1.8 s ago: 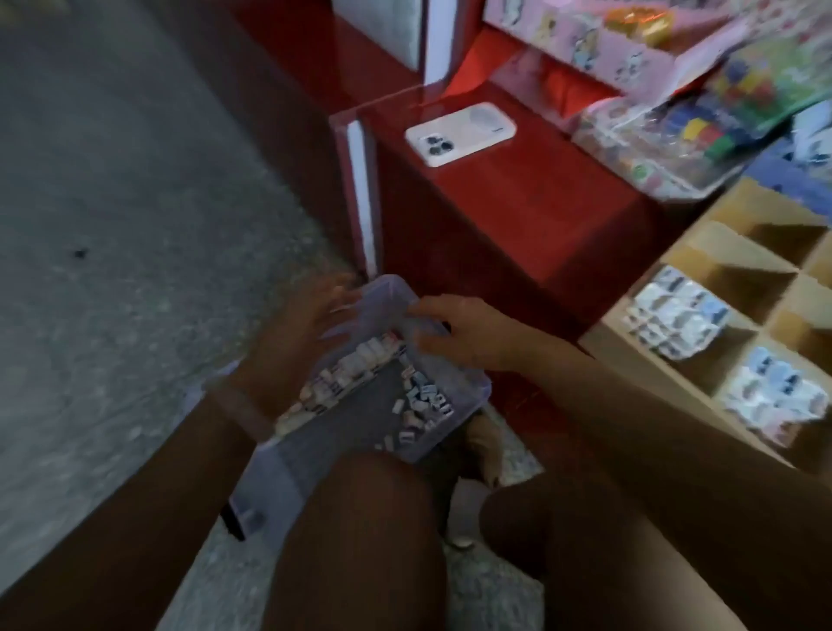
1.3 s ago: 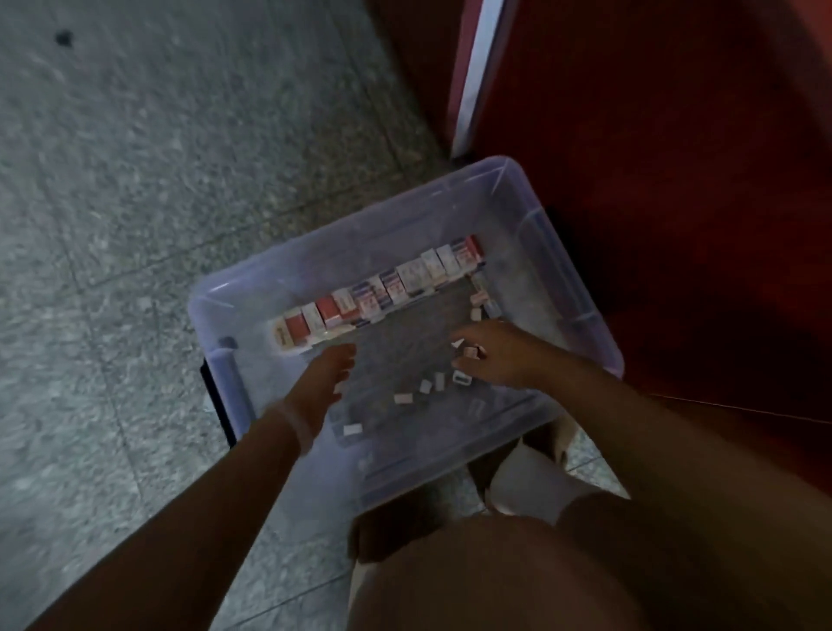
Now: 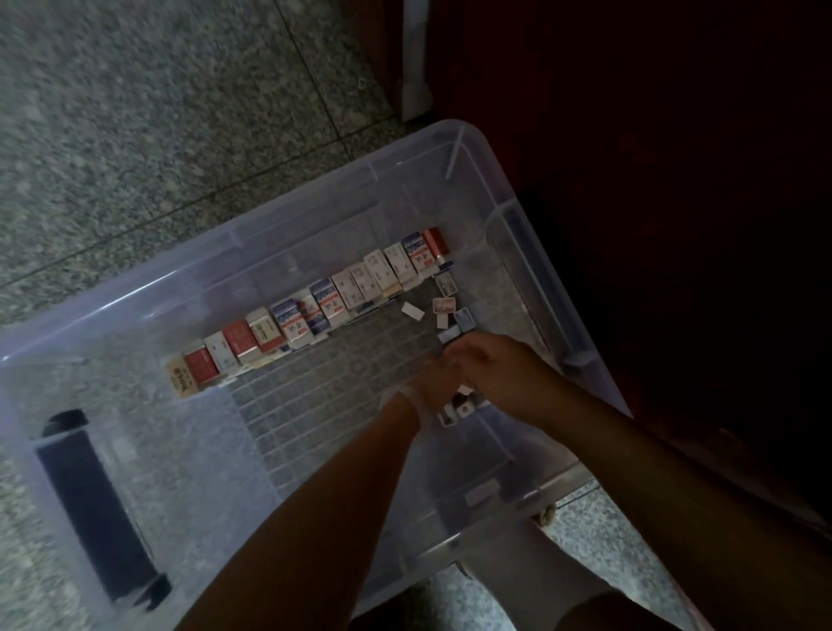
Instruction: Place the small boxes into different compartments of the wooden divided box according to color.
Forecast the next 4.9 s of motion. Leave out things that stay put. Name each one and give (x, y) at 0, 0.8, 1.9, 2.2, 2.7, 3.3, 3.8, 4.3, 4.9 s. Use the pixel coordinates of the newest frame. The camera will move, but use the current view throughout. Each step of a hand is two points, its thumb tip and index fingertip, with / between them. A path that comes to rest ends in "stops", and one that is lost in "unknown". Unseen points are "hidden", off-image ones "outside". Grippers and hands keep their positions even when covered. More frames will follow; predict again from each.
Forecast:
left hand: (455, 368)/(463, 387) (475, 402)/(483, 394) unknown
right hand: (459, 347)/(438, 346) (472, 317)/(452, 342) unknown

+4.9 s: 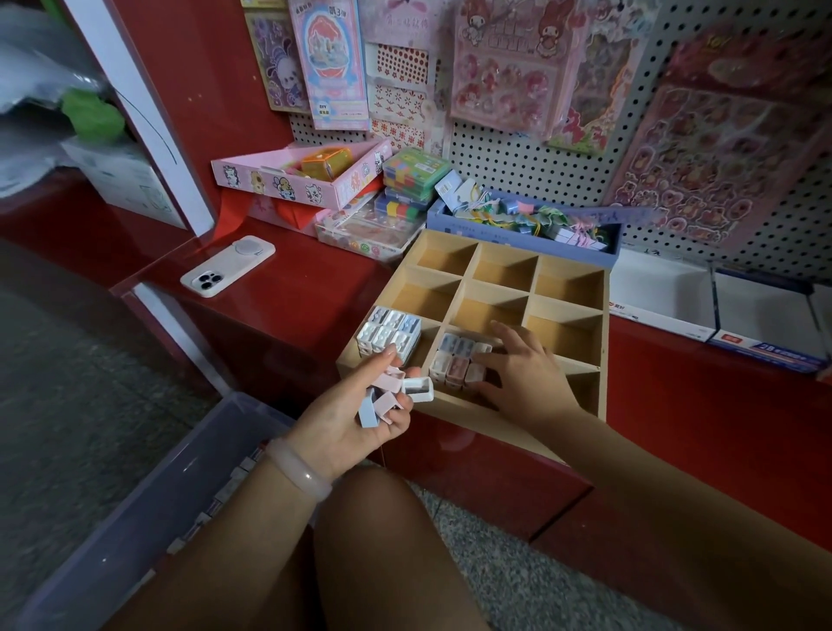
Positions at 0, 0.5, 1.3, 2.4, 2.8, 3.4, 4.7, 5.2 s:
white small box: (417, 389) (414, 387) (461, 341) (449, 342) (449, 338) hidden hidden (451, 335)
pink small box: (387, 383) (383, 382) (388, 376) (377, 372) (379, 372) (405, 390) hidden (470, 337)
pale pink small box: (385, 405) (380, 404) (390, 402) (379, 398) (384, 399) (402, 425) (397, 420) (405, 428)
light blue small box: (368, 411) (363, 411) (372, 411) (362, 407) (367, 406) (382, 427) (377, 420) (385, 422)
left hand: (399, 352)/(406, 366) (392, 350)/(404, 364) (395, 346)/(404, 361) (377, 341)/(393, 354) (383, 345)/(401, 356) (402, 344)/(429, 384) (414, 365)/(432, 369) (427, 374)/(446, 361)
right hand: (467, 377)/(465, 346) (465, 382)/(470, 331) (467, 327)/(467, 334) (451, 346)/(457, 336) (448, 339)/(460, 335) (413, 391)/(388, 364) (429, 352)/(422, 338) (427, 386)/(411, 388)

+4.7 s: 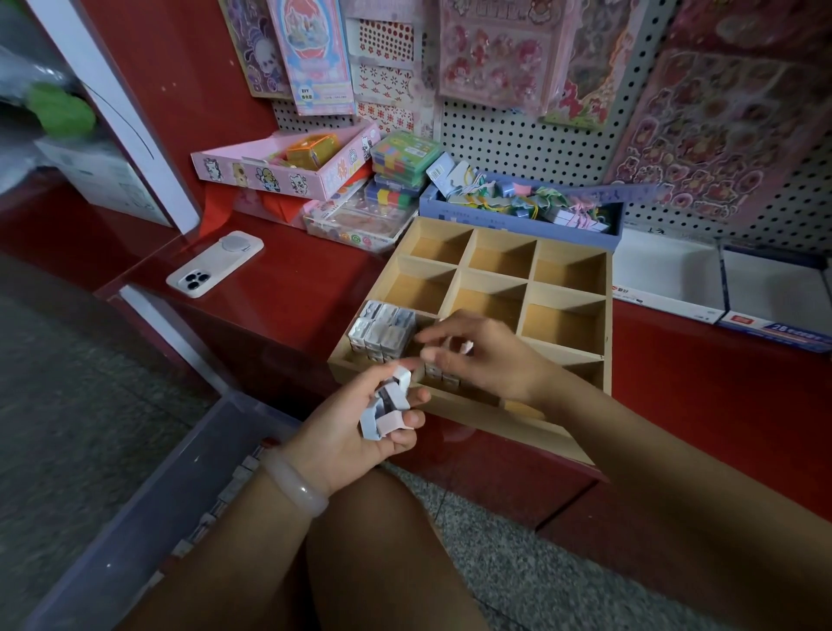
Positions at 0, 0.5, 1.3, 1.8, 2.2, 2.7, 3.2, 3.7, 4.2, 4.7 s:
white small box: (400, 381) (406, 394) (480, 340) stops
white small box: hidden hidden (384, 389) (392, 391) (405, 390) (413, 381) (417, 362) (417, 372) (445, 353) (437, 350)
pale pink small box: (390, 423) (398, 431) (390, 409) (394, 420) (395, 434) (393, 442) (398, 432) (397, 432) (394, 435) (389, 417)
left hand: (405, 364)/(425, 367) (419, 374)/(439, 359) (398, 371)/(405, 373) (396, 352)/(418, 370) (401, 372)/(419, 386) (409, 368)/(436, 401) (412, 368)/(440, 386) (418, 373)/(431, 378) (410, 376)/(427, 387) (396, 373)/(421, 382)
right hand: (422, 349)/(414, 333) (420, 386)/(404, 388) (470, 342)/(473, 309) (411, 394)/(387, 367) (402, 405)/(384, 380) (404, 374)/(407, 353) (418, 379)/(404, 347) (414, 394)/(415, 359) (449, 366)/(455, 327) (432, 364)/(440, 319)

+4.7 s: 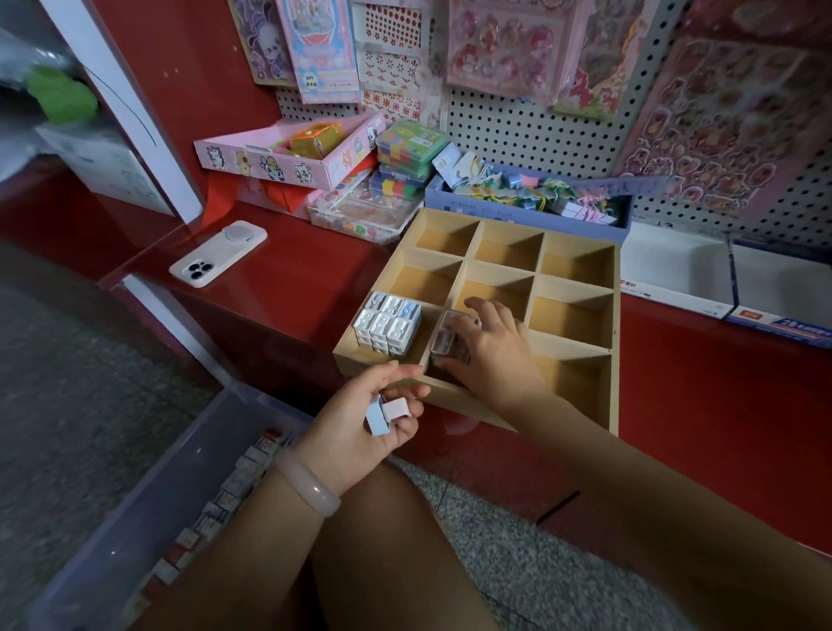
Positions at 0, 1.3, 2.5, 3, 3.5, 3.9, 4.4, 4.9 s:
pale pink small box: (395, 409) (477, 340) hidden hidden hidden (462, 348) (462, 348) hidden
light blue small box: (376, 418) (375, 417) (400, 391) (420, 383) (441, 377) (497, 341) (481, 352) hidden
left hand: (402, 364)/(428, 373) (404, 362)/(417, 367) (381, 351)/(421, 354) (405, 352)/(445, 352) (460, 384)/(454, 351) (418, 367)/(425, 343) (396, 379)/(407, 357) (267, 347)/(275, 322)
right hand: (438, 356)/(447, 311) (466, 346)/(469, 317) (394, 409)/(384, 367) (421, 398)/(409, 360) (441, 403)/(438, 367) (498, 358)/(503, 323) (475, 364)/(488, 322) (327, 360)/(337, 323)

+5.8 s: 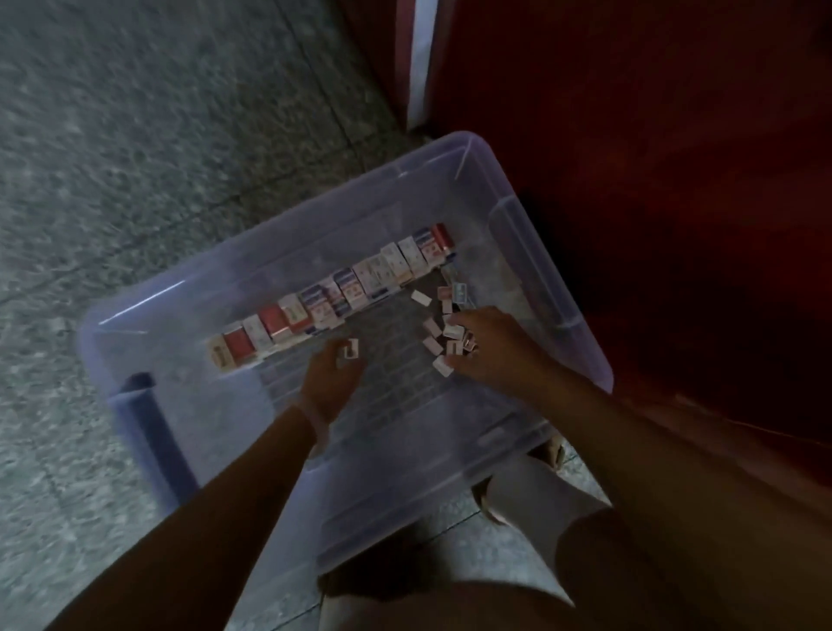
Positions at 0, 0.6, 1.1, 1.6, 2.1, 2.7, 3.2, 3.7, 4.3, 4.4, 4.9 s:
handful of small pastel boxes: (350, 349) (408, 338) (450, 330) (440, 330) (418, 301) hidden hidden hidden hidden hidden hidden
left hand: (358, 363)/(353, 346) (470, 326)/(464, 283) (454, 357)/(459, 318) (453, 336)/(452, 324) (442, 317)/(447, 286) unknown
right hand: (447, 354)/(448, 319) (447, 337)/(444, 313) (467, 322)/(457, 311) (469, 336)/(455, 336) (463, 270)/(439, 232) unknown

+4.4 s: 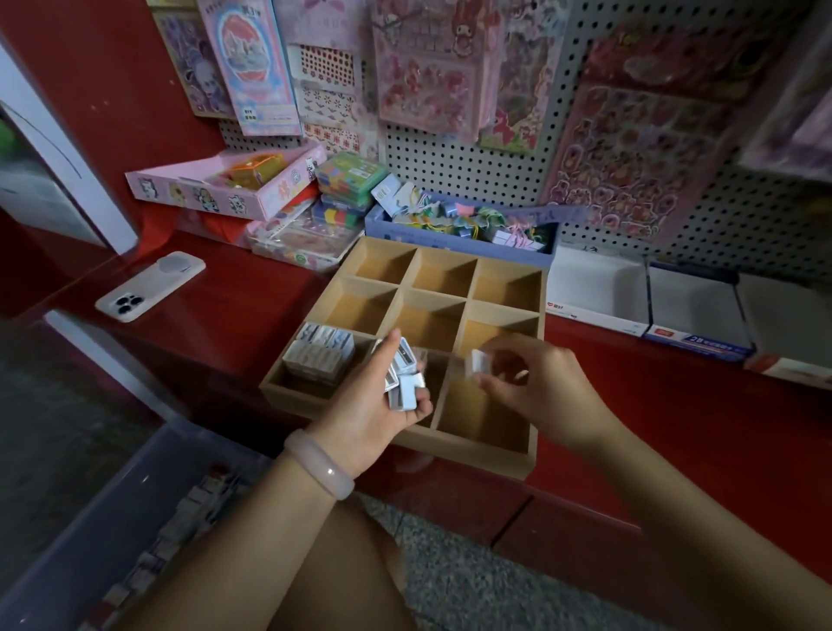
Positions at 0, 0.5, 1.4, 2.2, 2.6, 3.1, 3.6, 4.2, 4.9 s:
handful of small pastel boxes: (403, 380) (384, 385) (410, 399) (403, 389) (402, 392) (395, 389) (397, 397) (413, 404) (416, 397)
pale pink small box: (480, 363) (474, 401) hidden (458, 384) (458, 384) (458, 384) hidden hidden hidden
light blue small box: (404, 356) (384, 362) (417, 371) (478, 402) (482, 401) (476, 387) (473, 387) (469, 387) hidden
white small box: hidden hidden hidden (408, 374) (407, 377) (398, 374) (412, 374) (426, 375) (453, 381)
left hand: (404, 326)/(418, 353) (378, 332)/(405, 349) (410, 336)/(441, 362) (400, 329)/(427, 368) (397, 329)/(427, 368) (392, 330)/(419, 366) (414, 371)/(422, 366) (422, 391)/(439, 352) (440, 370)/(452, 379)
right hand: (471, 378)/(471, 357) (469, 400)/(481, 380) (415, 389)/(402, 339) (473, 399)/(475, 377) (480, 406)/(496, 387) (471, 390)/(492, 385) (418, 375)/(419, 368) (428, 385)/(430, 373) (446, 401)/(437, 353)

